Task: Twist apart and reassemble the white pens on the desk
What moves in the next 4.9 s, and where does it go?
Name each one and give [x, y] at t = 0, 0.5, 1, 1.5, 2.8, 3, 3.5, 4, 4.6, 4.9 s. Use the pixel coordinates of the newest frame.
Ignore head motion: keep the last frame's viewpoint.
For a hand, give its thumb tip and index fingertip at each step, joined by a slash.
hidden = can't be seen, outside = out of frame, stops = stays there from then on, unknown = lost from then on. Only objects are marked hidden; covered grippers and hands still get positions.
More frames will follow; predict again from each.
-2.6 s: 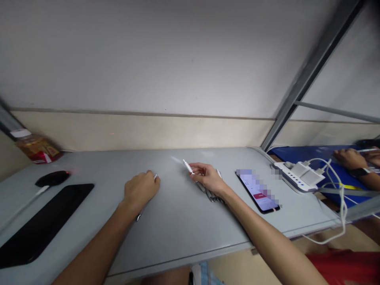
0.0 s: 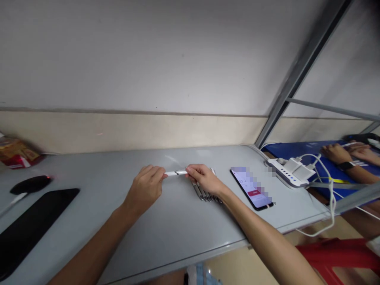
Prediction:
left hand: [163, 175]/[163, 183] [167, 175]/[168, 177] [169, 177]/[170, 176] [167, 176]/[166, 183] [166, 176]/[170, 174] [167, 177]/[172, 175] [169, 179]/[171, 181] stops
right hand: [187, 169]/[189, 181] [189, 168]/[188, 176] [187, 173]/[185, 171] [188, 171]/[189, 182] [198, 167]/[193, 165] [192, 170]/[187, 169] [185, 175]/[182, 173] [187, 180]/[185, 170] [187, 178]/[187, 174] [187, 177]/[187, 175]

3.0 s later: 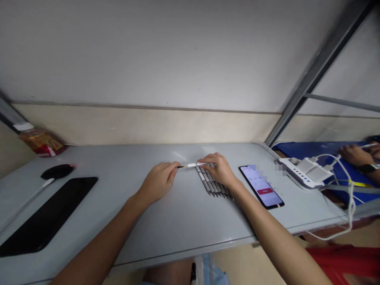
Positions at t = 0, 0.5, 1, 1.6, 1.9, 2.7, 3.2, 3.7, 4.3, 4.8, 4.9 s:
white pen with grey grip: [186, 165] [186, 169] [186, 168] [186, 169] [186, 170] [184, 169] [183, 167] [186, 172] [208, 166] stops
left hand: [177, 171]/[181, 169] [180, 172]/[180, 175] [180, 172]/[180, 174] [180, 172]/[181, 175] [180, 173]/[181, 175] [178, 172]/[179, 173] [177, 170]/[177, 173] [176, 171]/[175, 176] [174, 170]/[177, 164] [175, 170]/[177, 166] [176, 170]/[178, 168]
right hand: [202, 165]/[197, 164] [194, 170]/[191, 167] [197, 174]/[195, 165] [197, 172]/[197, 168] [197, 171]/[196, 169] [195, 170]/[195, 171] [194, 171]/[191, 168] [196, 168]/[199, 178] [208, 153]/[203, 149] [208, 152]/[205, 144] [209, 152]/[205, 144]

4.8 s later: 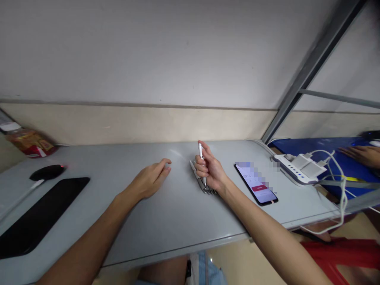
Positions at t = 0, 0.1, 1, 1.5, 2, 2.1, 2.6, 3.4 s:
white pen with grey grip: [202, 165] [202, 164] [201, 163] [191, 167] [192, 170] [192, 173] [194, 176] hidden
left hand: [169, 169]/[172, 165] [170, 169]/[172, 166] [170, 175]/[172, 172] [170, 175]/[173, 172] [173, 176]/[175, 175] [173, 176]/[175, 175] stops
right hand: [202, 150]/[199, 142] [202, 149]/[199, 142] [201, 149]/[198, 144] [189, 163]/[185, 151] [189, 171]/[187, 160] [190, 171]/[188, 163] [188, 173]/[199, 160] [196, 179]/[190, 159]

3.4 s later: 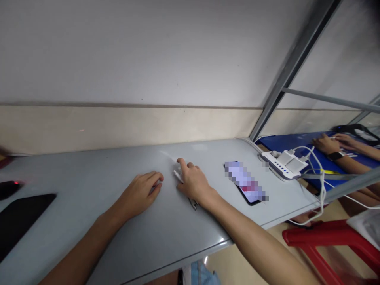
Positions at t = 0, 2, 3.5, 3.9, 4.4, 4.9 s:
bunch of white pens: [188, 185] [175, 164] [167, 171] [161, 173] [151, 176] [154, 179]
white pen with grey grip: hidden hidden hidden [172, 173] [175, 181] [174, 185]
left hand: [161, 183]/[164, 185] [185, 167]/[187, 160] [180, 173]/[181, 169] [173, 171]/[172, 171] [158, 174]/[152, 177] [165, 173]/[157, 161]
right hand: [186, 184]/[178, 163] [160, 165]/[176, 141] [170, 155]/[173, 142] [174, 157]/[174, 146] [179, 165]/[177, 162] [182, 174]/[170, 173]

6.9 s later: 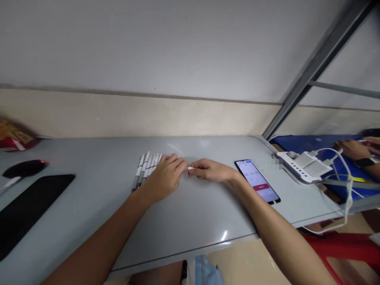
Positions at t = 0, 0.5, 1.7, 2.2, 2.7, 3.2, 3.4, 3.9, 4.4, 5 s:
white pen with grey grip: [189, 169] [181, 167] [184, 166] [183, 164] [184, 166] [187, 158] [189, 152] [188, 147] [184, 160] [183, 161]
left hand: [180, 171]/[185, 173] [173, 169]/[177, 175] [182, 168]/[183, 168] [181, 164]/[180, 168] [182, 167]/[180, 170] [180, 163]/[184, 161] [177, 159]/[182, 158] [173, 153]/[178, 149] [180, 162]/[184, 161] [182, 166]/[182, 165]
right hand: [189, 171]/[190, 178] [189, 171]/[183, 166] [189, 167]/[187, 164] [186, 166]/[184, 164] [189, 168]/[185, 164] [194, 160]/[191, 158] [198, 152]/[196, 151] [202, 144]/[195, 145] [189, 162]/[186, 159] [188, 163]/[187, 164]

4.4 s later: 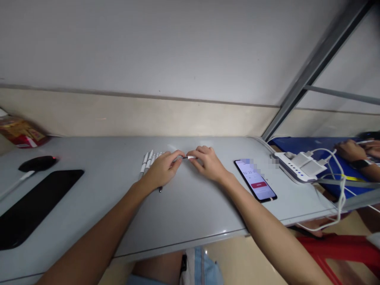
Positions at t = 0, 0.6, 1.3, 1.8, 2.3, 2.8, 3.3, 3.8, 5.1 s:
white pen with grey grip: [186, 158] [185, 158] [185, 159] [185, 156] [183, 155] [183, 155] [204, 157] [203, 158] [207, 171]
left hand: [182, 159]/[185, 159] [184, 163]/[184, 162] [184, 162]/[184, 164] [178, 161]/[180, 162] [176, 160]/[177, 163] [175, 159]/[177, 161] [170, 160]/[170, 159] [168, 160]/[167, 161] [169, 173]/[168, 172]
right hand: [191, 159]/[187, 157] [189, 160]/[189, 161] [189, 160]/[188, 162] [193, 155]/[192, 156] [194, 156]/[190, 154] [195, 149]/[193, 158] [205, 141]/[203, 138] [204, 143]/[202, 139] [201, 161]/[199, 156]

